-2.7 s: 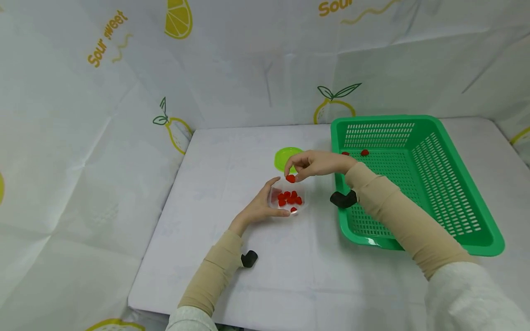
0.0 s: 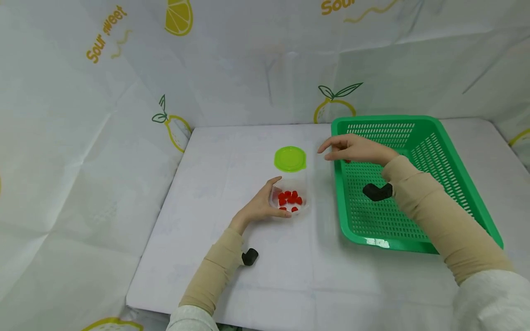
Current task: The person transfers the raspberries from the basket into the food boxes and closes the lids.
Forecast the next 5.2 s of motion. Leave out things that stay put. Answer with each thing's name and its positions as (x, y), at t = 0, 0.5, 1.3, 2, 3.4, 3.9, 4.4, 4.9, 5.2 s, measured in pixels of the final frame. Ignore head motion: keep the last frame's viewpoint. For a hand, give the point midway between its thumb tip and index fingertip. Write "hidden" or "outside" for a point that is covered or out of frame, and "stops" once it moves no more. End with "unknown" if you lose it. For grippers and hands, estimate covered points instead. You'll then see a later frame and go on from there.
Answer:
red raspberry: (348, 160) (348, 160) (351, 159) (351, 158) (319, 146) (288, 164) (276, 180) (282, 194) (283, 196)
right hand: (328, 155) (354, 151) (357, 160) (356, 161) (327, 148) (296, 169) (284, 183) (289, 196) (291, 199)

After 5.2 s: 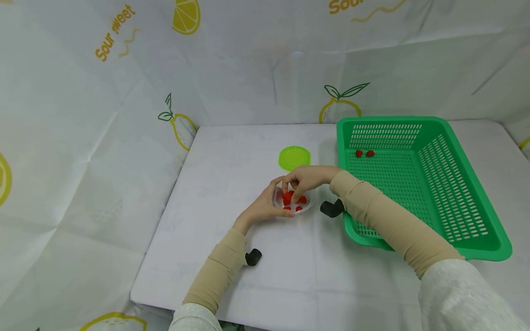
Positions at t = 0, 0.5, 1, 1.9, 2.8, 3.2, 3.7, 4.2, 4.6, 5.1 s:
red raspberry: (287, 196) (291, 201) (294, 207) stops
red raspberry: (359, 154) (359, 154) (359, 154) (359, 154) (359, 154) (359, 154) (359, 152) (358, 152) (360, 147) (344, 140)
right hand: (296, 199) (298, 201) (295, 200) (328, 145) (364, 143) (365, 149) (365, 153) (364, 154) (366, 149) (348, 144)

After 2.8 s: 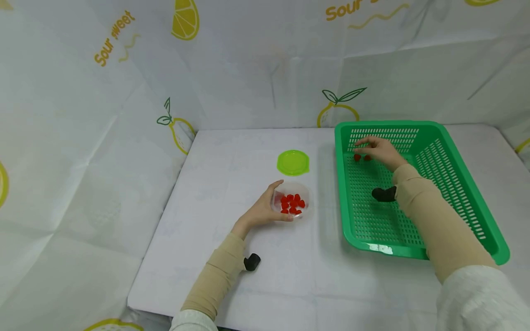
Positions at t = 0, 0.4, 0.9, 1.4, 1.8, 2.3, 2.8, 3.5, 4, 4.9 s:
red raspberry: (357, 157) (357, 157) (357, 156) (355, 156) (357, 150) (342, 144) (307, 163) (281, 185) (279, 193) (283, 200)
right hand: (361, 147) (363, 153) (362, 156) (362, 158) (363, 153) (346, 148) (314, 167) (289, 189) (287, 195) (289, 201)

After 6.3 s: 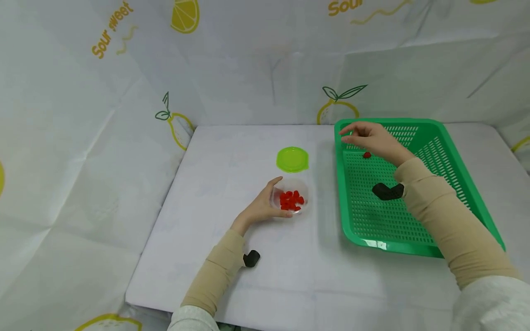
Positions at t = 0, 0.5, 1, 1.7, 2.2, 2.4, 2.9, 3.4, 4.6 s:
red raspberry: (367, 155) (367, 155) (367, 155) (367, 153) (367, 147) (367, 142) (357, 129) (314, 145) (292, 191)
right hand: (349, 138) (376, 136) (376, 150) (374, 154) (373, 149) (374, 145) (364, 133) (323, 149) (300, 192)

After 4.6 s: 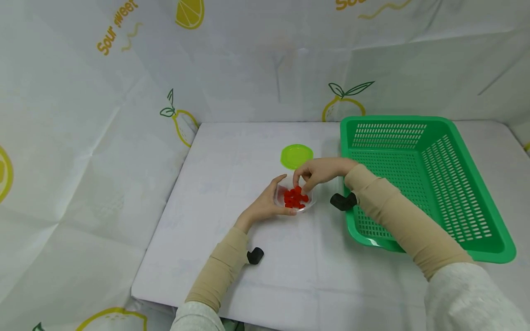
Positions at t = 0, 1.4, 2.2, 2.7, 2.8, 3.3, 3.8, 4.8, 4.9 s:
left hand: (298, 193) (296, 178) (274, 133) (285, 147) (286, 149) (290, 150) (288, 145) (284, 157) (283, 159)
right hand: (305, 191) (315, 140) (316, 137) (325, 147) (324, 149) (314, 147) (317, 138) (326, 150) (326, 154)

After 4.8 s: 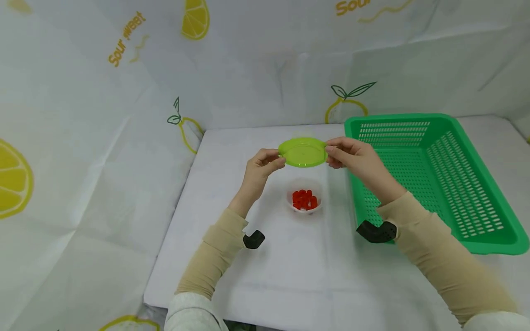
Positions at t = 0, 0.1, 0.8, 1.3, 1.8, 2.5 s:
lime green round lid: (303, 152) (303, 156) (301, 173) (300, 182) (305, 190) (306, 193)
left hand: (289, 158) (289, 160) (290, 178) (294, 190) (298, 197) (297, 187)
right hand: (331, 149) (331, 153) (322, 179) (321, 191) (323, 199) (330, 183)

